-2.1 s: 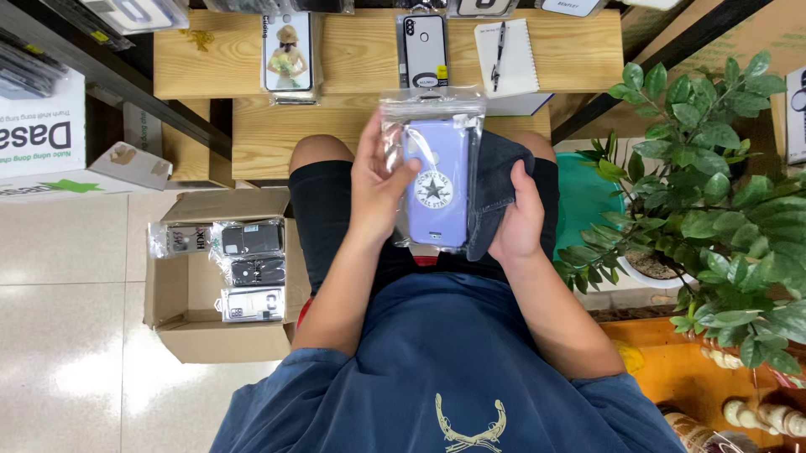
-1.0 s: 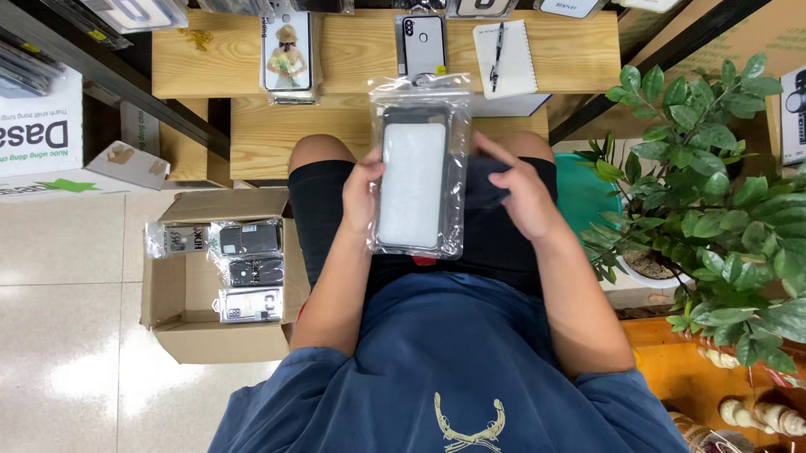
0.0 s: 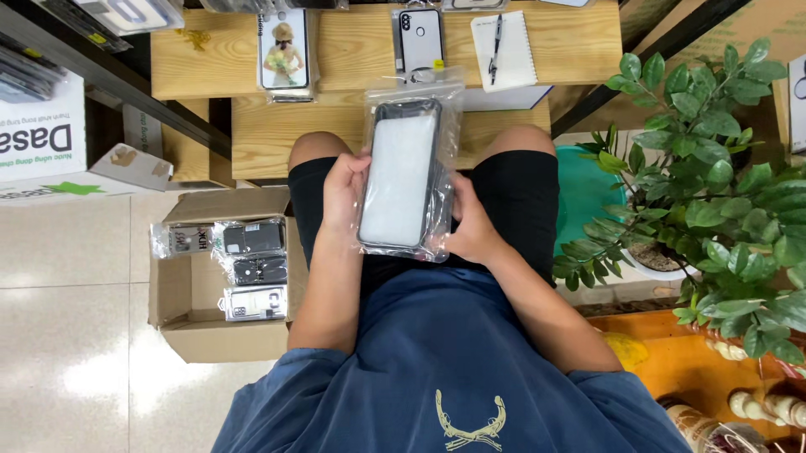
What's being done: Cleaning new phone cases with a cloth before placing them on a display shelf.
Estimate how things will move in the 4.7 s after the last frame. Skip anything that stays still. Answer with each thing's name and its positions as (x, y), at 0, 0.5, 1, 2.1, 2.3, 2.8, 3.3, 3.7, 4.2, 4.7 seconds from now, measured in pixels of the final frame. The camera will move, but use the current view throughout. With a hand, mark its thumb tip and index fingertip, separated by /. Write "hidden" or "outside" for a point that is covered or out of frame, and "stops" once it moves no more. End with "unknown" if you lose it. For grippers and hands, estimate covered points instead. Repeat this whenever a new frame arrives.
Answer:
purple Converse phone case in clear bag: (402, 174) (410, 185) (387, 160) (445, 198) (451, 182) (404, 160) (404, 159) (418, 157) (418, 163) (434, 188)
dark gray cleaning cloth: (441, 201) (492, 233) (482, 196) (441, 119) (466, 104) (433, 190) (412, 213) (409, 218) (426, 219) (503, 139)
left hand: (368, 159)/(386, 143) (378, 163)/(393, 154) (357, 146)/(369, 132) (401, 177)/(443, 137) (444, 192)/(441, 127) (375, 155)/(388, 131) (357, 132)/(422, 112) (375, 164)/(431, 154) (381, 181)/(400, 160) (403, 194)/(433, 151)
right hand: (424, 240)/(443, 175) (529, 181)/(469, 191) (518, 174)/(490, 164) (435, 139)/(436, 89) (480, 85)/(486, 69) (452, 193)/(454, 157) (410, 266)/(377, 246) (395, 276)/(365, 253) (425, 278)/(395, 252) (512, 130)/(510, 104)

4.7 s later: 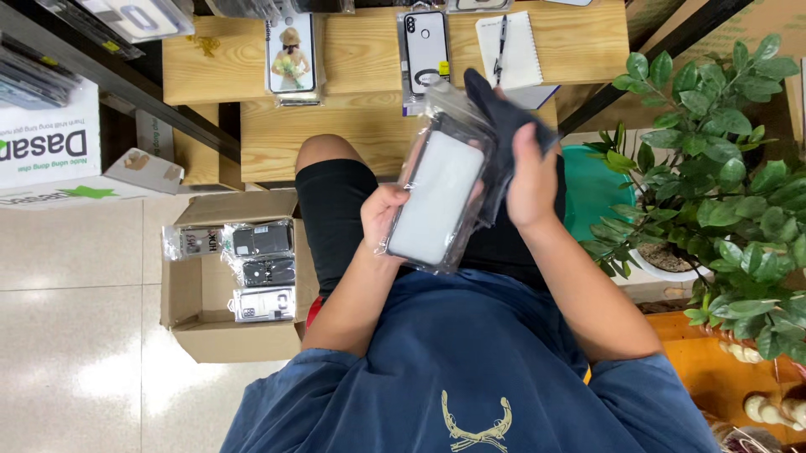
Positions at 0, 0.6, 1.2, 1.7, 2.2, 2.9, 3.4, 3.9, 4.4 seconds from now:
purple Converse phone case in clear bag: (436, 189) (438, 136) (450, 208) (431, 258) (437, 240) (445, 215) (415, 208) (375, 167) (400, 170)
dark gray cleaning cloth: (504, 138) (427, 185) (474, 134) (439, 163) (446, 169) (495, 139) (432, 141) (447, 221) (423, 225)
left hand: (404, 195)/(435, 151) (378, 166)/(434, 139) (439, 217)/(431, 133) (423, 237)/(440, 181) (401, 207)/(420, 160) (424, 205)/(443, 137) (397, 177)/(401, 136) (340, 134)/(345, 99) (398, 144)/(415, 128)
right hand: (512, 130)/(511, 104) (405, 251)/(384, 194) (480, 144)/(458, 104) (413, 228)/(399, 169) (403, 237)/(391, 172) (521, 118)/(495, 123) (435, 185)/(439, 142) (452, 213)/(440, 191) (453, 253)/(419, 218)

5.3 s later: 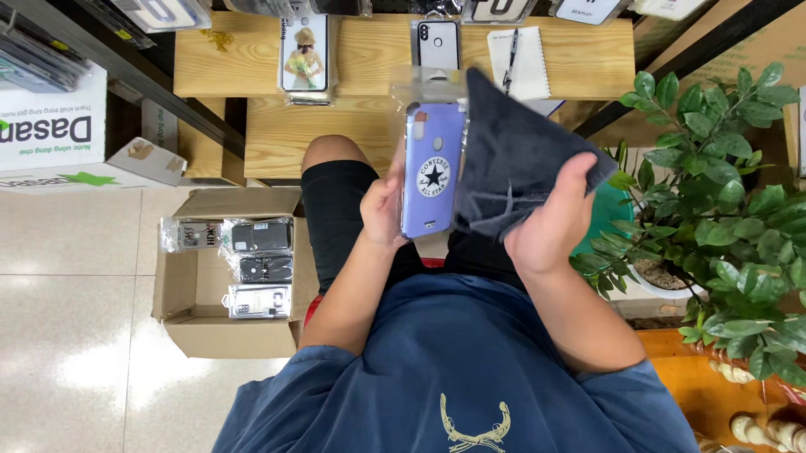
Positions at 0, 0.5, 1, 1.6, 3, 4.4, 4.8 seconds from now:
purple Converse phone case in clear bag: (432, 166) (436, 136) (380, 148) (445, 154) (444, 152) (436, 50) (436, 50)
dark gray cleaning cloth: (516, 161) (429, 185) (428, 244) (464, 220) (471, 215) (482, 191) (477, 172)
left hand: (398, 179)/(418, 127) (356, 174)/(426, 153) (352, 187)/(360, 114) (451, 200)/(439, 134) (414, 169)/(420, 147) (424, 65)/(404, 45) (464, 157)/(456, 144)
right hand: (560, 164)/(552, 160) (386, 243)/(380, 183) (438, 248)/(426, 232) (473, 192)/(464, 198) (495, 175)/(482, 176) (515, 171)/(492, 165) (518, 160)/(497, 151)

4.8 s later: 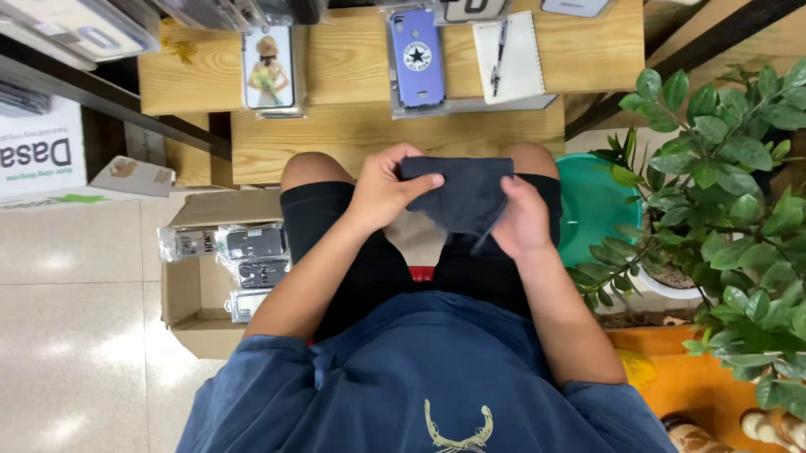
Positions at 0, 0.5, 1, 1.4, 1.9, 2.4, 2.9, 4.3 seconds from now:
dark gray cleaning cloth: (461, 195) (434, 201) (448, 203) (446, 203) (446, 207) (459, 222) (464, 218) (374, 281)
girl-print phone case in Hoa cuc bag: (268, 68) (268, 68) (268, 68) (271, 70) (331, 132) (395, 176) (391, 204) (370, 186)
left hand: (444, 184)/(435, 169) (407, 157)/(401, 161) (276, 97)/(266, 110) (266, 100)/(268, 111) (344, 191)/(334, 155) (303, 235)/(384, 173) (360, 210)/(387, 164) (331, 203)/(337, 150)
right hand: (506, 178)/(484, 168) (455, 198)/(452, 185) (461, 183)/(460, 183) (461, 188)/(455, 180) (457, 188)/(457, 188) (465, 191)/(461, 195) (467, 199)/(466, 200) (379, 303)/(361, 278)

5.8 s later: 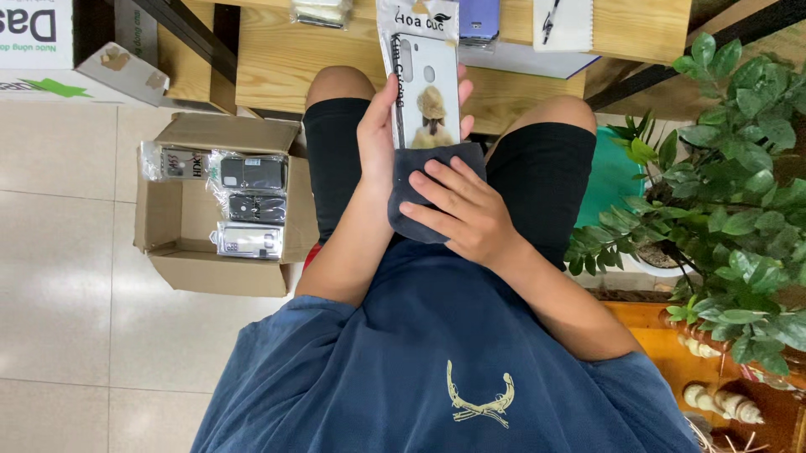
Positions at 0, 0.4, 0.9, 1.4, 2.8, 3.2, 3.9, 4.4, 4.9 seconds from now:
dark gray cleaning cloth: (433, 189) (438, 192) (475, 198) (528, 117) (510, 83) (452, 137) (467, 136) (499, 137) (478, 137)
girl-print phone case in Hoa cuc bag: (426, 111) (433, 109) (412, 92) (466, 123) (469, 102) (441, 82) (458, 85) (453, 106) (508, 71)
left hand: (392, 79)/(444, 60) (393, 82)/(455, 59) (368, 76)/(413, 48) (430, 107)/(457, 94) (442, 106)/(462, 84) (426, 101)/(433, 65) (443, 108)/(452, 74) (470, 141)/(464, 83) (486, 131)/(495, 101)
right hand: (435, 210)/(405, 202) (448, 213)/(421, 207) (482, 184)/(481, 163) (519, 124)/(532, 78) (502, 117)/(507, 71) (446, 170)/(422, 139) (470, 155)/(451, 128) (504, 140)/(494, 107) (478, 158)/(461, 129)

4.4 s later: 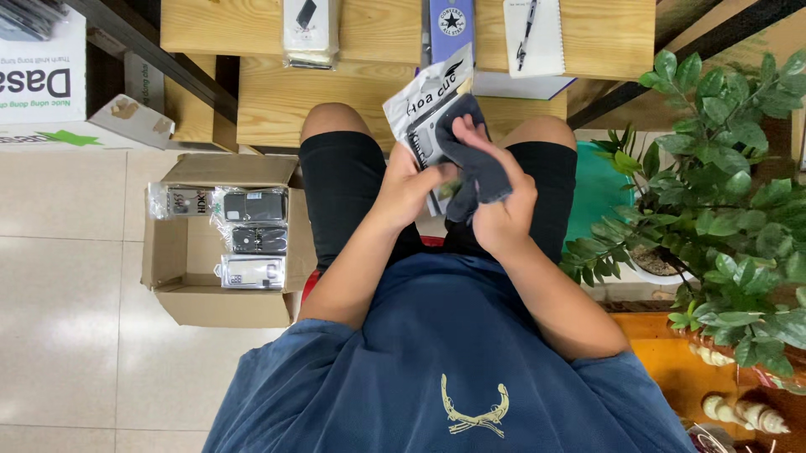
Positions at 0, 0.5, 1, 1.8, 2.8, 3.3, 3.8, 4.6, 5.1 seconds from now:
dark gray cleaning cloth: (472, 157) (450, 158) (475, 147) (506, 160) (436, 196) (463, 130) (428, 200) (475, 125) (506, 137)
girl-print phone case in Hoa cuc bag: (431, 132) (475, 98) (437, 164) (448, 147) (450, 121) (434, 187) (431, 122) (442, 161) (451, 156)
left hand: (450, 162)/(440, 111) (462, 153)/(467, 125) (461, 165)/(462, 170) (459, 156)/(447, 126) (403, 126)/(472, 130) (426, 143)/(476, 136) (391, 119)/(453, 108) (434, 161)/(466, 126) (449, 161)/(466, 134)
right hand: (477, 159)/(465, 131) (451, 177)/(434, 152) (477, 153)/(460, 126) (541, 118)/(527, 121) (419, 228)/(395, 195) (448, 139)/(444, 85) (423, 225)/(399, 199) (474, 125)/(471, 73) (511, 149)/(512, 103)

